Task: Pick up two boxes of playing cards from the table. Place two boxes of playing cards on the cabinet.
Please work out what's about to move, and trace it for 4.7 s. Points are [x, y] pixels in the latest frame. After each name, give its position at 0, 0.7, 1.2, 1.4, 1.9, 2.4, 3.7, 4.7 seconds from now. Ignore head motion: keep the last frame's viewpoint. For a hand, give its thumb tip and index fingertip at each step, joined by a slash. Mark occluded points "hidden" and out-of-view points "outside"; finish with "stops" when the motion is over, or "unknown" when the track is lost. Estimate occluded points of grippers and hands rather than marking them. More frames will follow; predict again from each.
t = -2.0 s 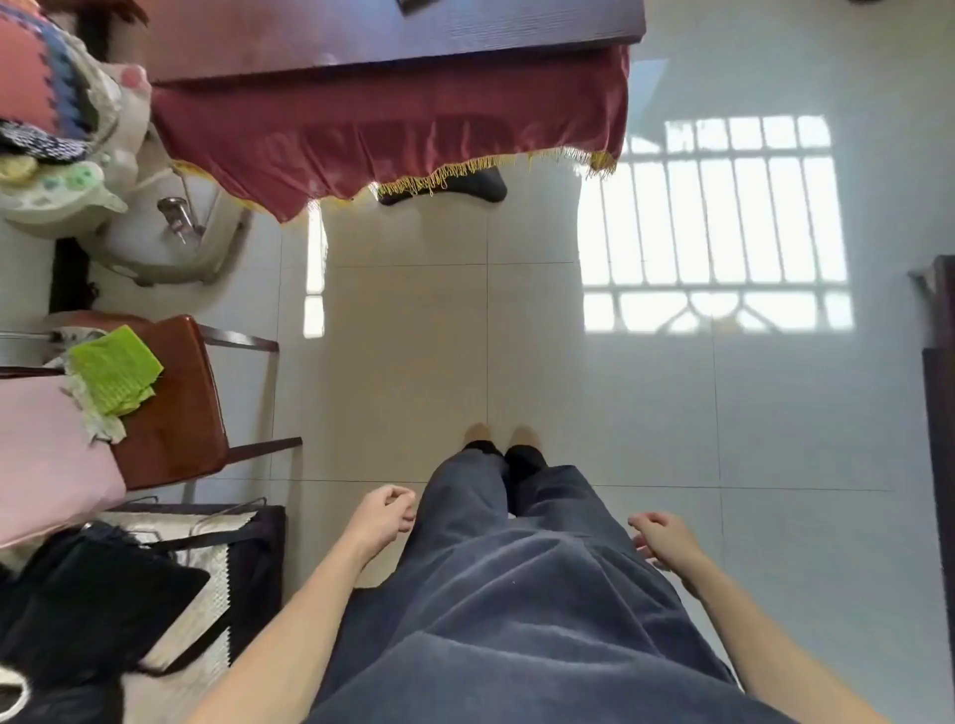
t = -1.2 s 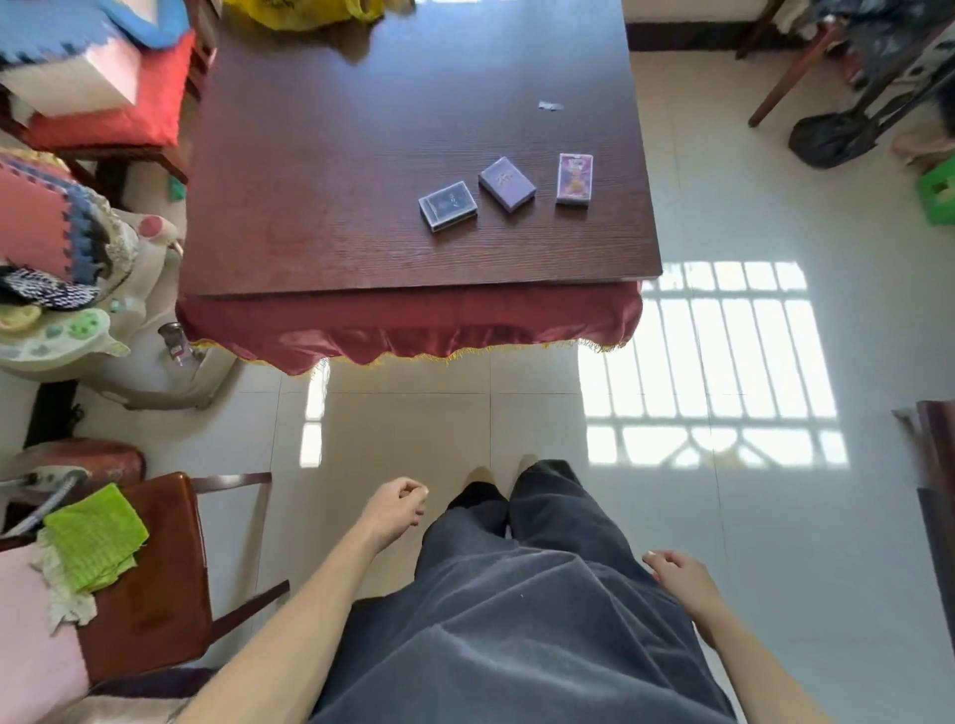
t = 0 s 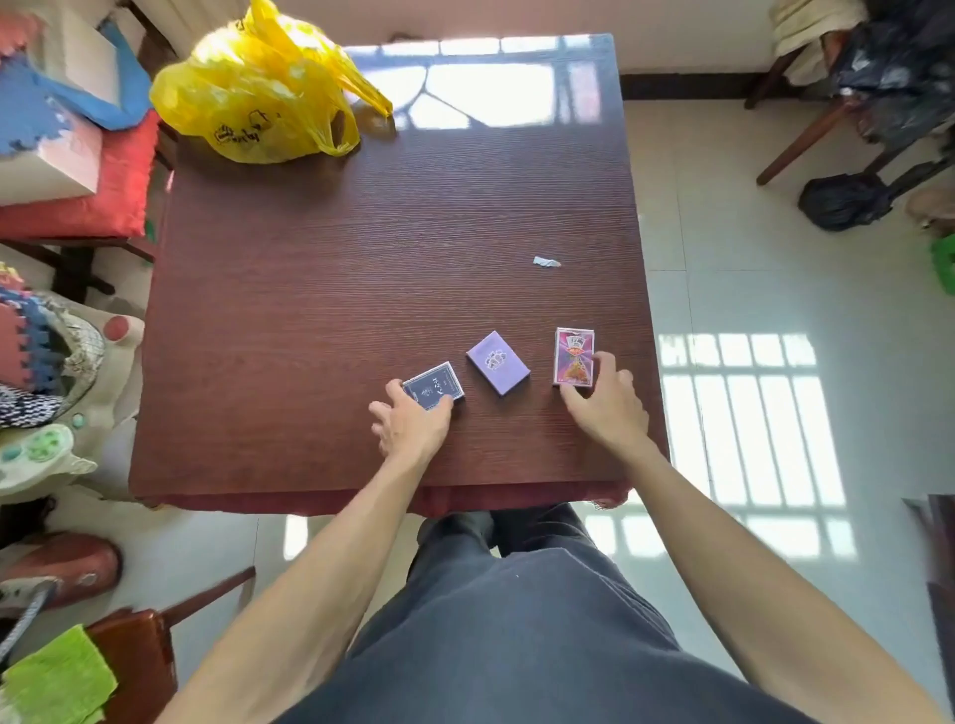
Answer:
dark blue playing card box: [433, 387] [434, 386] [473, 453] [522, 490] [622, 616] outside outside outside
colorful pink playing card box: [575, 357] [572, 352] [622, 485] [634, 581] outside outside outside outside
left hand: [450, 399]/[404, 391] [468, 392]/[420, 382] [481, 452]/[485, 438] [532, 496]/[538, 483] [657, 621]/[642, 625] outside outside outside
right hand: [563, 386]/[590, 365] [557, 372]/[575, 340] [634, 484]/[621, 467] [658, 578]/[620, 569] outside outside outside outside

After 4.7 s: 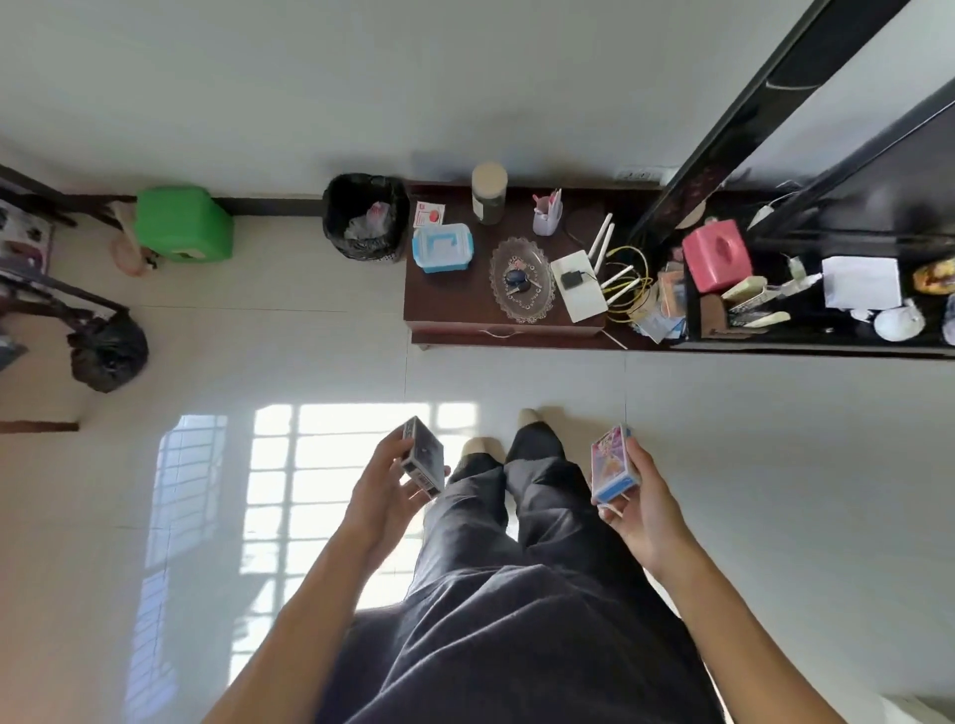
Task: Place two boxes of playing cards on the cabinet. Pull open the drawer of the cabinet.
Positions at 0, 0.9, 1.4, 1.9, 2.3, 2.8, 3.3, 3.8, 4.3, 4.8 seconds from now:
dark blue playing card box: [424, 455] [449, 335] [434, 302] stops
colorful pink playing card box: [612, 464] [516, 320] [461, 295] stops
dark wooden drawer with metal handle: [504, 328] [504, 328] [504, 328] [504, 328] [504, 328] [501, 330] [501, 348] [501, 365] [501, 382] [502, 389]
left hand: [416, 442]/[429, 436] [456, 328]/[442, 320] [446, 306]/[432, 290] [452, 303]/[433, 286] [405, 295]/[401, 302] [408, 294]/[404, 298] [454, 344]/[445, 332] [467, 366]/[458, 361] [465, 385]/[458, 379] [466, 387]/[457, 383]
right hand: [623, 445]/[608, 453] [504, 311]/[512, 301] [455, 312]/[458, 284] [452, 312]/[458, 280] [506, 350]/[505, 341] [498, 351]/[500, 340] [496, 369]/[496, 357] [539, 369]/[550, 361] [539, 386]/[547, 381] [534, 392]/[538, 384]

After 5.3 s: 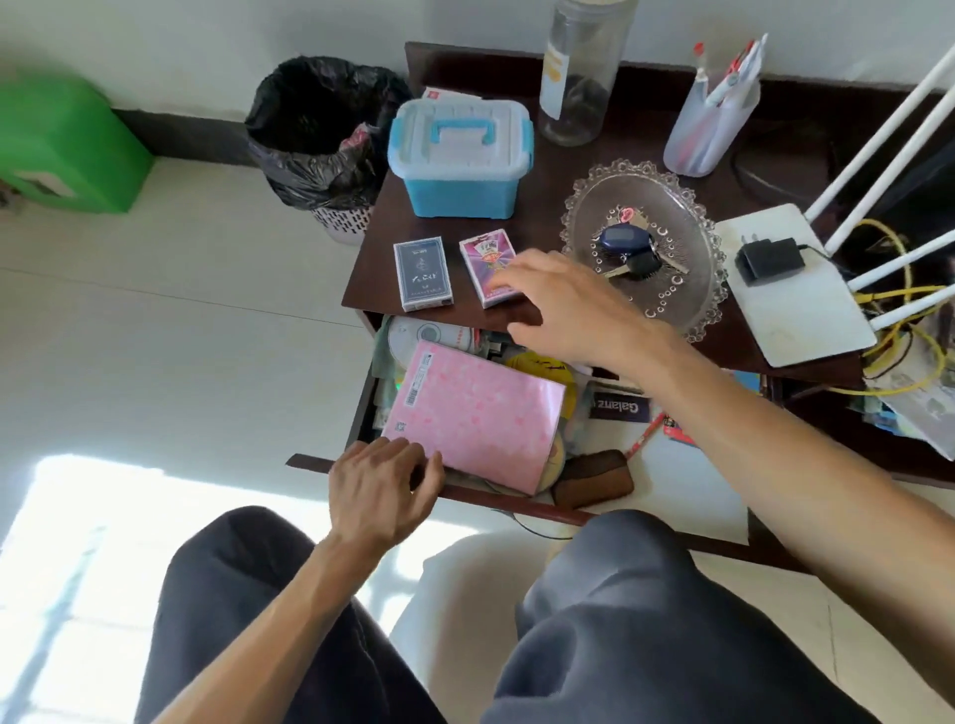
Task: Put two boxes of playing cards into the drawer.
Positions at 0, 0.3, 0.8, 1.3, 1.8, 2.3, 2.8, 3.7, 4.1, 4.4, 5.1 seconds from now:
dark blue playing card box: [422, 273] [422, 273] [422, 273] [422, 273] [422, 273] [422, 273] [422, 273] [413, 278] [450, 304] [646, 442] [700, 495]
colorful pink playing card box: [491, 266] [482, 271] [537, 326] [691, 477] [693, 459] [696, 459] [695, 458] [711, 461] stops
left hand: [433, 452]/[405, 490] [429, 454]/[405, 489] [424, 451]/[399, 490] [428, 452]/[404, 495] [431, 455]/[405, 497] [426, 454]/[402, 497] [426, 453]/[403, 495] [416, 454]/[401, 491] [414, 452]/[398, 489] stops
right hand: [513, 328]/[490, 285] [492, 315]/[462, 235] [517, 369]/[509, 299] [663, 477]/[713, 443] [669, 463]/[716, 456] [674, 454]/[718, 445] [677, 481]/[702, 484] [417, 311]/[386, 264] [434, 345]/[432, 293] [617, 463]/[638, 431] [669, 510]/[712, 477]

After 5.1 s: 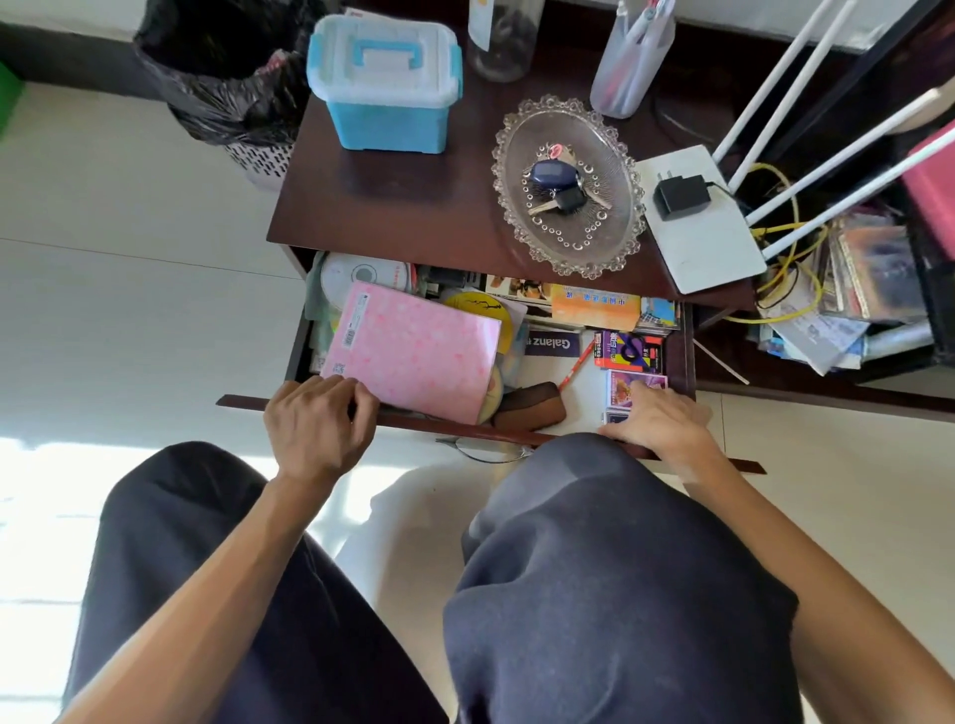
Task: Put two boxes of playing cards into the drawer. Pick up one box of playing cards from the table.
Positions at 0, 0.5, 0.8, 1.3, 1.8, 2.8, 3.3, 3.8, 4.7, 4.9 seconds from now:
dark blue playing card box: [624, 418] [617, 413] [616, 414] [641, 416] [677, 420] stops
left hand: [347, 383]/[341, 426] [347, 382]/[344, 424] [347, 381]/[344, 425] [361, 411]/[367, 414] unknown
right hand: [597, 432]/[634, 401] [606, 422]/[602, 398] [605, 423]/[602, 403] [609, 384]/[608, 409] unknown

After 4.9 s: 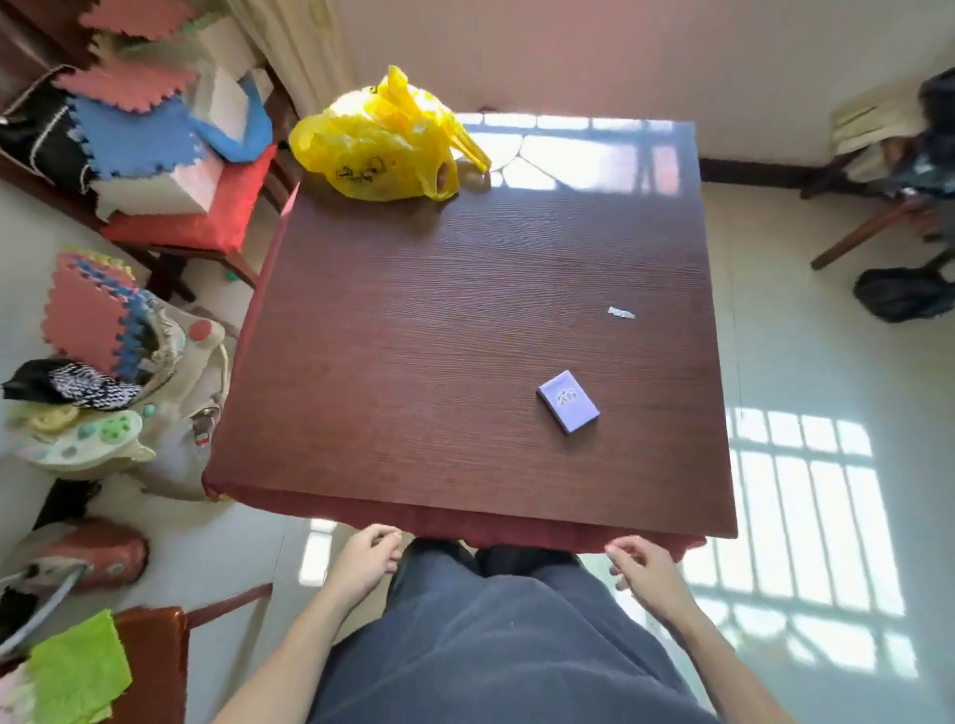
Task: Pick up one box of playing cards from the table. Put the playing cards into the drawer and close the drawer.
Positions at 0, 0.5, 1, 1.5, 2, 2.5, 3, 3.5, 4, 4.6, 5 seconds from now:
lavender playing card box: [567, 402] [567, 402] [577, 416] outside outside outside outside outside outside outside outside
left hand: [392, 542]/[400, 545] [369, 521]/[375, 527] [356, 573]/[361, 577] [383, 559]/[378, 566] outside outside outside outside outside outside outside
right hand: [613, 562]/[607, 568] [546, 415]/[566, 368] [562, 415]/[584, 394] outside outside outside outside outside outside outside outside

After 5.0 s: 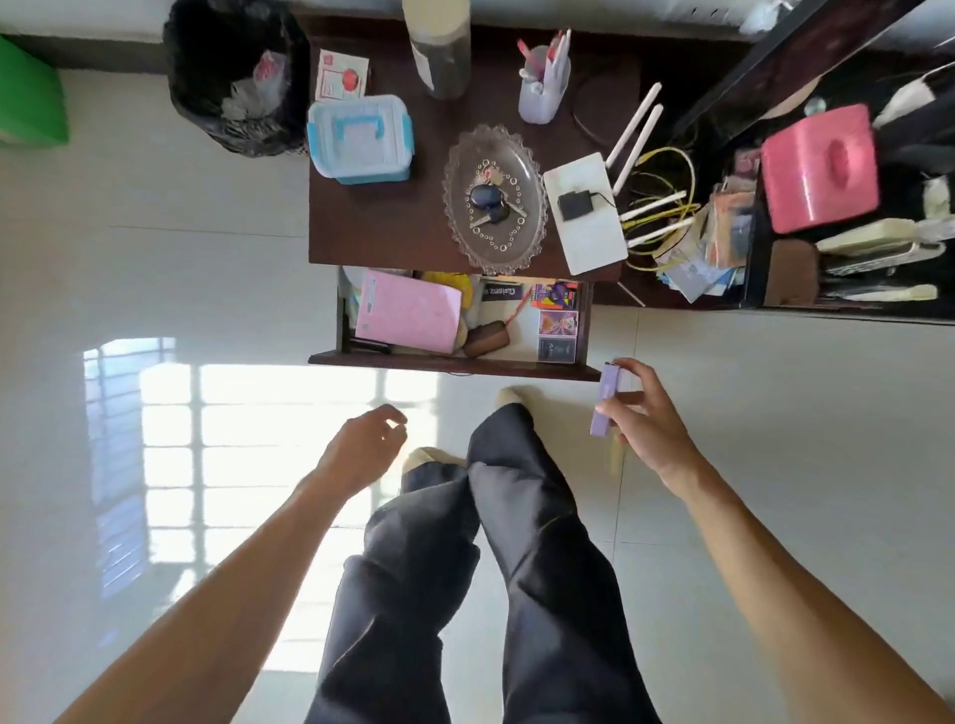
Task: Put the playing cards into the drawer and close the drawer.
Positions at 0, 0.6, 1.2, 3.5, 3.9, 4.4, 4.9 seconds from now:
lavender playing card box: [604, 400] [510, 357] [521, 377] [493, 402] [493, 402] [493, 402] hidden
dark wooden drawer with metal handle: [454, 366] [454, 366] [454, 366] [462, 358] [463, 337] [464, 301] [465, 280]
left hand: [401, 428]/[407, 429] [436, 379]/[432, 362] [442, 377]/[422, 366] [354, 363]/[368, 361] [357, 340]/[367, 336] [361, 300]/[371, 298] [366, 279]/[368, 271]
right hand: [599, 405]/[607, 369] [542, 357]/[531, 324] [557, 360]/[534, 340] [560, 380]/[552, 377] [568, 352]/[560, 350] [571, 313]/[563, 316] [571, 290]/[566, 294]

